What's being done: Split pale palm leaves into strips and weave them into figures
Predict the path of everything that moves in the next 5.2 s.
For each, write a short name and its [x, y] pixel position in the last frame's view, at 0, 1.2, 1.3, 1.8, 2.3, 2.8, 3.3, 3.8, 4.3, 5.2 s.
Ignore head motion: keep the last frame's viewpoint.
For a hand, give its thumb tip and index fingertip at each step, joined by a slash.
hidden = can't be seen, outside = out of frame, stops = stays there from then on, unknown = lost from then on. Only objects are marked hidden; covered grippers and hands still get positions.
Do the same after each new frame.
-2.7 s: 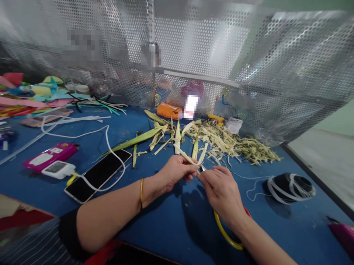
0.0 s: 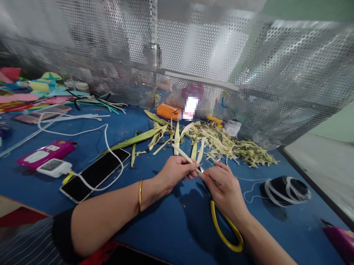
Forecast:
pale woven palm leaf figure: [197, 169] [201, 161] [200, 163] [196, 164] [193, 165] [202, 189] [199, 172] stops
left hand: [201, 164]/[199, 169] [201, 162]/[203, 158] [202, 166]/[202, 159] [199, 164]/[200, 160] [197, 163]/[199, 161] [206, 192]/[201, 201] [201, 172]/[205, 175] [203, 168]/[205, 165] [207, 168]/[206, 171] [206, 173]/[207, 168]
right hand: [202, 174]/[203, 183] [206, 168]/[205, 180] [202, 171]/[203, 182] [198, 174]/[198, 184] [197, 179]/[198, 187] [204, 171]/[207, 180] [206, 177]/[203, 178] [201, 176]/[197, 177] [205, 178]/[197, 175] [190, 188]/[183, 185]

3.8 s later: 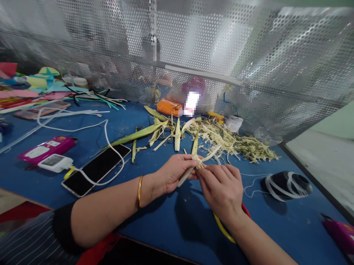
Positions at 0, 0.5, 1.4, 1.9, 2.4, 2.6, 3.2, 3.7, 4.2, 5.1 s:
pale woven palm leaf figure: [199, 163] [200, 164] [200, 165] [202, 165] [193, 156] [194, 161] [202, 167] [198, 159] [193, 156] [200, 164]
left hand: [203, 163]/[205, 160] [207, 162]/[207, 166] [206, 168]/[207, 163] [205, 168]/[207, 163] [194, 156]/[193, 154] [196, 161]/[194, 155] [204, 171]/[207, 173] [201, 160]/[201, 164] [196, 157]/[195, 155] [199, 168]/[196, 163]
right hand: [201, 171]/[197, 172] [205, 172]/[197, 170] [191, 183]/[184, 180] [207, 162]/[207, 168] [205, 170]/[193, 166] [200, 174]/[191, 172] [206, 164]/[211, 173] [207, 165]/[202, 162] [200, 169]/[194, 166] [206, 165]/[206, 169]

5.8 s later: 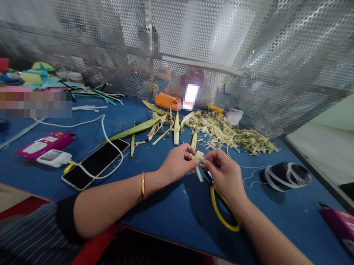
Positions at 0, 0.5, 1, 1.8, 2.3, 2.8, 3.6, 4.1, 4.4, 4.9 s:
pale woven palm leaf figure: [199, 158] [199, 160] [203, 176] [207, 176] [195, 153] [197, 154] [197, 153] [194, 151] [198, 157] [201, 163]
left hand: [200, 164]/[195, 156] [199, 167]/[199, 158] [204, 182]/[201, 180] [214, 184]/[210, 187] [202, 158]/[201, 160] [203, 157]/[199, 161] [199, 150]/[200, 154] [197, 154]/[196, 153] [203, 158]/[198, 161] [206, 167]/[200, 169]
right hand: [203, 160]/[206, 162] [203, 159]/[205, 154] [200, 163]/[203, 170] [205, 152]/[205, 159] [197, 169]/[189, 166] [201, 168]/[194, 166] [206, 156]/[206, 152] [201, 161]/[206, 171] [208, 152]/[204, 156] [207, 153]/[208, 159]

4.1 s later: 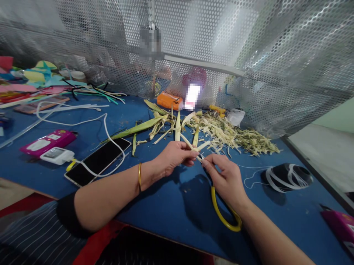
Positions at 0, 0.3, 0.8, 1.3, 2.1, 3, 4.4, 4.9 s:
pale woven palm leaf figure: [196, 151] [199, 156] [202, 163] [202, 171] [200, 159] [198, 152] [199, 154] [202, 163]
left hand: [199, 154]/[197, 153] [204, 158]/[199, 161] [207, 166]/[201, 169] [211, 170]/[198, 178] [205, 153]/[207, 163] [202, 155]/[200, 149] [202, 148]/[198, 159] [209, 166]/[202, 174]
right hand: [203, 161]/[207, 171] [209, 151]/[206, 156] [208, 153]/[209, 159] [200, 160]/[203, 166] [228, 146]/[221, 146] [195, 166]/[196, 177] [210, 151]/[207, 162] [208, 154]/[211, 159]

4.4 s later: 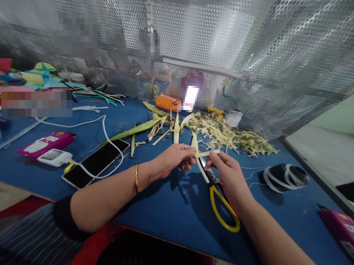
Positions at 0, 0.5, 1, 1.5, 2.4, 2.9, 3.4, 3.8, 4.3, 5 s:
pale woven palm leaf figure: [197, 155] [201, 164] [199, 162] [201, 172] [199, 154] [195, 155] [194, 151] [197, 158] [199, 164] [197, 156]
left hand: [200, 149]/[197, 160] [208, 167]/[201, 175] [204, 155]/[198, 169] [210, 169]/[200, 178] [199, 151]/[202, 155] [196, 152]/[198, 154] [194, 143]/[202, 152] [203, 160]/[201, 167] [203, 167]/[201, 172] [200, 158]/[200, 160]
right hand: [209, 152]/[206, 163] [206, 155]/[209, 160] [211, 150]/[205, 153] [208, 154]/[204, 152] [205, 156]/[198, 156] [201, 161]/[196, 165] [203, 158]/[201, 150] [207, 157]/[208, 160] [202, 156]/[206, 164] [211, 155]/[209, 162]

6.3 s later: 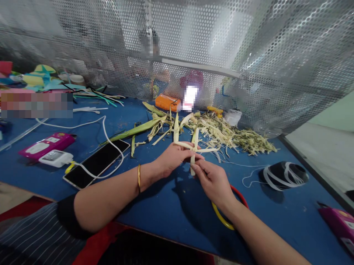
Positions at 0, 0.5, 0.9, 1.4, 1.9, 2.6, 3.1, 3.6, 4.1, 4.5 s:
pale woven palm leaf figure: [194, 150] [195, 152] [199, 161] [201, 171] [202, 171] [198, 160] [200, 160] [199, 156] [198, 157] [202, 159]
left hand: [199, 154]/[202, 150] [197, 154]/[198, 155] [207, 163]/[199, 170] [205, 175]/[199, 179] [207, 174]/[199, 183] [203, 160]/[200, 169] [199, 160]/[196, 175] [204, 155]/[204, 158] [205, 160]/[205, 161] [204, 160]/[207, 159]
right hand: [194, 164]/[195, 175] [198, 162]/[200, 174] [205, 153]/[204, 158] [201, 160]/[199, 154] [201, 157]/[203, 164] [211, 154]/[210, 156] [210, 159]/[208, 161] [205, 161]/[201, 161] [198, 168]/[190, 168] [204, 155]/[206, 163]

